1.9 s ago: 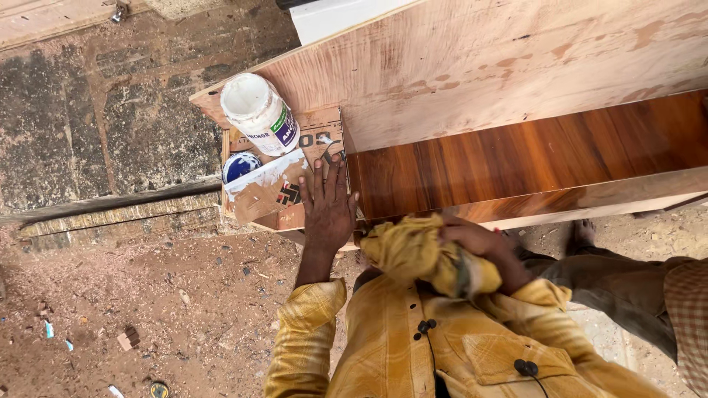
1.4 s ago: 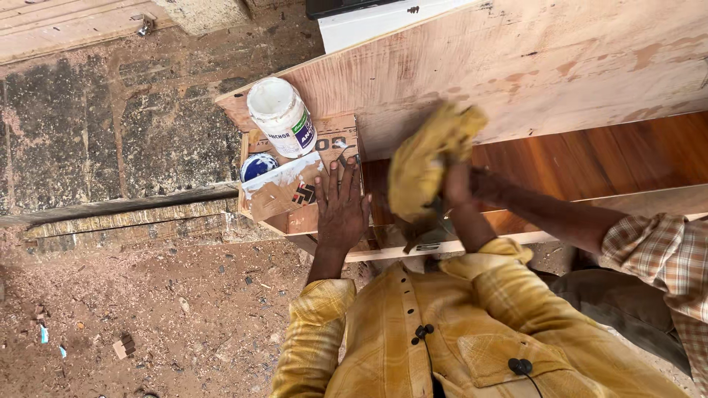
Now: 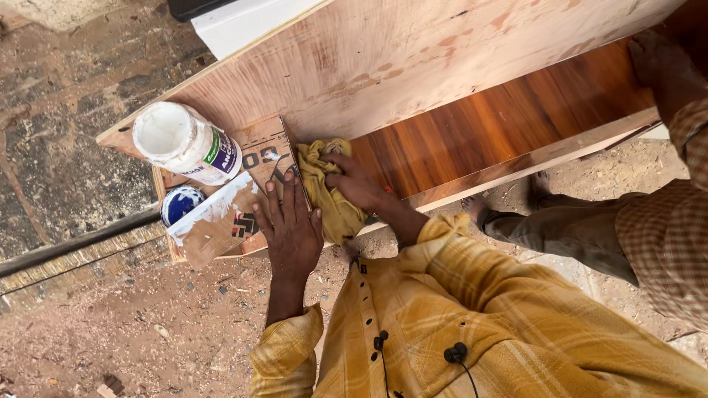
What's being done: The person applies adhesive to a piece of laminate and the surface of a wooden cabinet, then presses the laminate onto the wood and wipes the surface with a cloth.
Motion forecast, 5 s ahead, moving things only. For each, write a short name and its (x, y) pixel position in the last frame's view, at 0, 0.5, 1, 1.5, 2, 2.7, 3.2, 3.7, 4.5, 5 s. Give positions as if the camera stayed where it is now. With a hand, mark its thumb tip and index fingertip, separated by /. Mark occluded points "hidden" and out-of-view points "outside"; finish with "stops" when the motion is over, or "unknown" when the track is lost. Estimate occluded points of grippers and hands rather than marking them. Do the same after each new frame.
yellow and green cloth: (329, 188) (324, 183) (372, 235) (498, 228) (547, 215) (663, 185) (390, 97) (359, 142) (337, 104) (337, 104)
left hand: (319, 210)/(295, 180) (316, 210)/(290, 181) (314, 206)/(287, 178) (311, 209)/(283, 182) (311, 211)/(284, 185) (311, 210)/(285, 184) (300, 214)/(270, 189) (316, 202)/(286, 175) (247, 149)/(197, 129) (175, 203)/(181, 210)
right hand: (330, 181)/(325, 160) (327, 184)/(325, 166) (395, 237)/(376, 217) (605, 49)/(603, 32) unknown

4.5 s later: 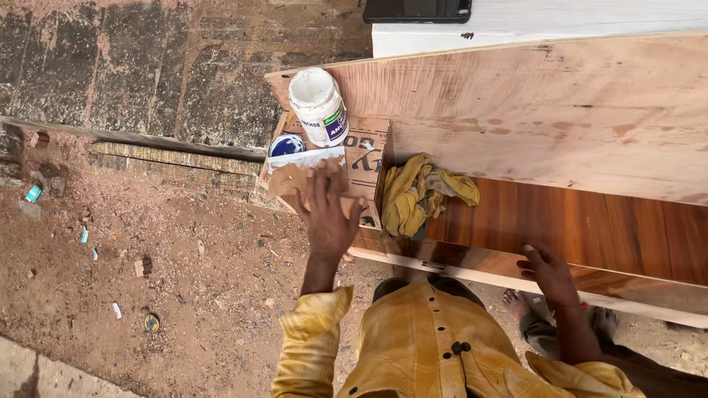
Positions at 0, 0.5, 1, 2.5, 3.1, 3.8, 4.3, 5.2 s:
white adhesive jar: (319, 107) (319, 107) (319, 107) (313, 49) (400, 135) (543, 176) (700, 228) outside
glue-smeared spreader card: (305, 174) (305, 174) (305, 174) (617, 266) (581, 232) (595, 251) outside outside
left hand: (357, 196)/(332, 169) (279, 212)/(279, 219) (388, 221)/(393, 222) (341, 73)/(286, 50) (443, 154)/(416, 96) (646, 224)/outside outside outside
right hand: (527, 248)/(523, 243) (465, 256)/(459, 249) (477, 276)/(463, 261) (609, 282)/(605, 274) (577, 268)/(567, 260) (632, 300)/(628, 295) outside outside

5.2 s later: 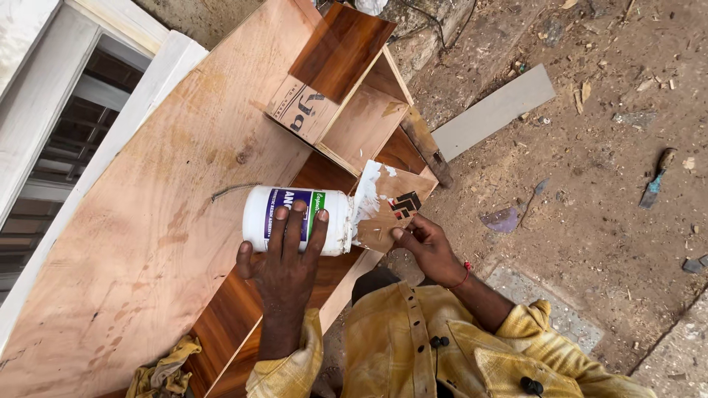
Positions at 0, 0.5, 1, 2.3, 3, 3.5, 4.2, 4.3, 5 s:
white adhesive jar: (299, 220) (299, 214) (294, 206) (297, 215) (300, 221) (304, 211) (382, 157) (405, 156) (425, 166)
glue-smeared spreader card: (391, 206) (384, 191) (372, 178) (371, 196) (375, 197) (383, 199) (470, 190) (480, 170) (474, 150)
left hand: (308, 227)/(319, 212) (313, 220)/(318, 199) (308, 215)/(312, 190) (306, 228)/(301, 189) (318, 240)/(299, 200) (329, 230)/(304, 185) (411, 176)/(351, 142) (433, 179)/(373, 142) (459, 187)/(399, 148)
right hand: (398, 232)/(398, 233) (393, 214)/(393, 218) (389, 201)/(386, 205) (394, 203)/(385, 204) (395, 202)/(385, 202) (406, 201)/(395, 201) (493, 191)/(466, 186) (508, 174)/(480, 168) (495, 153)/(477, 148)

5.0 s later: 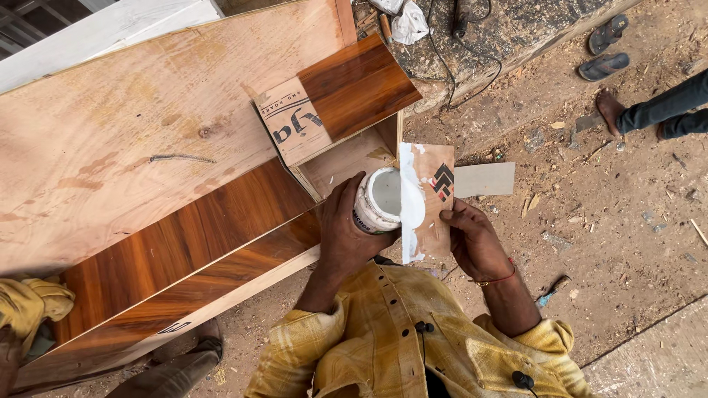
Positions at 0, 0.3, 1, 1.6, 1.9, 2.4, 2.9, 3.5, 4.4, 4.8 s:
white adhesive jar: (379, 201) (361, 202) (363, 170) hidden hidden hidden hidden hidden hidden hidden
glue-smeared spreader card: (427, 202) (435, 211) (442, 202) (443, 178) (421, 173) (443, 176) (539, 200) (473, 177) (416, 174) (425, 169)
wood-grain laminate piece: (358, 87) (358, 87) (358, 87) (358, 87) (358, 87) (351, 96) (445, 200) (401, 142) stops
grey-backed laminate piece: hidden hidden hidden hidden hidden hidden hidden hidden (265, 163) (202, 135)
left hand: (402, 232)/(362, 174) (383, 231)/(340, 182) (381, 187)/(351, 156) (367, 191)/(352, 172) (334, 174)/(333, 164) (358, 157)/(352, 131) (426, 215)/(434, 205) (340, 200)/(336, 192) (266, 182)/(261, 176) (159, 211)/(152, 207)
right hand: (444, 213)/(431, 201) (450, 227)/(430, 213) (452, 224)/(440, 202) (454, 198)/(439, 178) (436, 194)/(421, 175) (455, 201)/(438, 180) (538, 232)/(526, 213) (484, 204)/(474, 188) (429, 196)/(416, 174) (438, 192)/(423, 169)

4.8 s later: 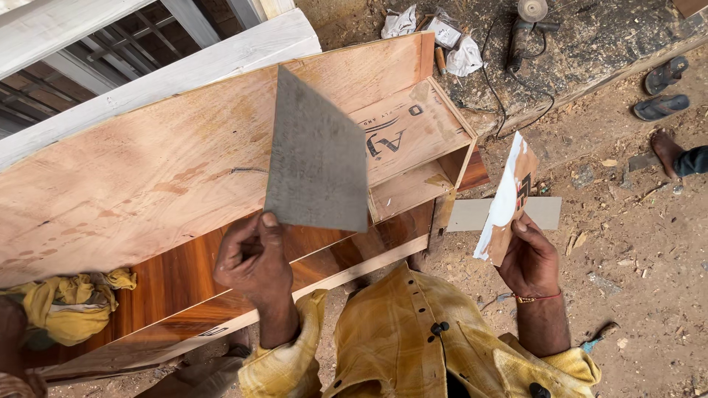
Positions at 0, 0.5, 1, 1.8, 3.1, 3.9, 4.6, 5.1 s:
glue-smeared spreader card: (507, 199) (448, 114) (400, 171) (338, 139) (354, 163) (351, 163) (435, 157) (403, 212)
grey-backed laminate piece: (316, 155) (407, 161) (408, 156) (411, 157) (383, 188) (374, 186) (375, 188) (369, 183)
left hand: (274, 219)/(268, 215) (349, 192)/(352, 196) (353, 189)/(357, 192) (358, 196)/(363, 197) (326, 219)/(330, 221) (318, 216)/(321, 215) stops
right hand: (520, 223)/(504, 199) (471, 148)/(463, 144) (411, 193)/(408, 181) (351, 158)/(353, 150) (381, 157)/(355, 157) (379, 150)/(353, 154) (474, 159)/(441, 151) (433, 224)/(412, 204)

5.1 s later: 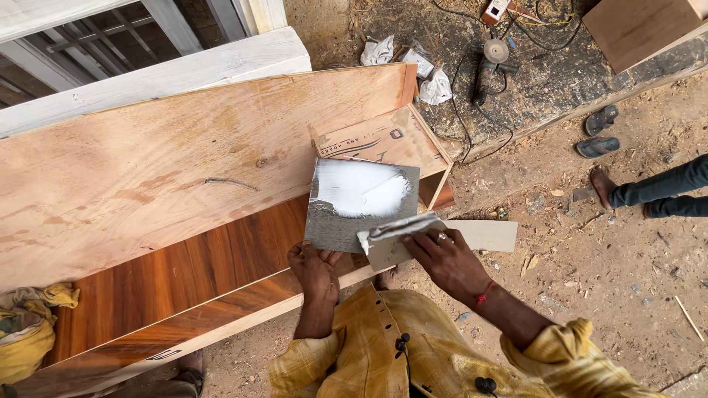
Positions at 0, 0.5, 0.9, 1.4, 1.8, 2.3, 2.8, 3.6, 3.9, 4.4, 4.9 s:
glue-smeared spreader card: (398, 240) (346, 167) (308, 203) (386, 207) (418, 198) (391, 191) (429, 186) (406, 190) (433, 183) (384, 189) (437, 231)
left hand: (306, 239)/(311, 241) (314, 238)/(313, 235) (317, 235)/(318, 231) (304, 236)/(309, 233) (300, 236)/(304, 237) (300, 241)/(301, 239) (315, 248)/(310, 246) (323, 253)/(315, 236) stops
right hand: (427, 254)/(408, 233) (368, 186)/(364, 174) (340, 228)/(338, 213) (419, 210)/(393, 200) (444, 204)/(418, 198) (418, 191)/(396, 187) (458, 188)/(438, 179) (435, 184)/(407, 183) (457, 180)/(431, 175) (413, 197)/(398, 185) (469, 244)/(447, 227)

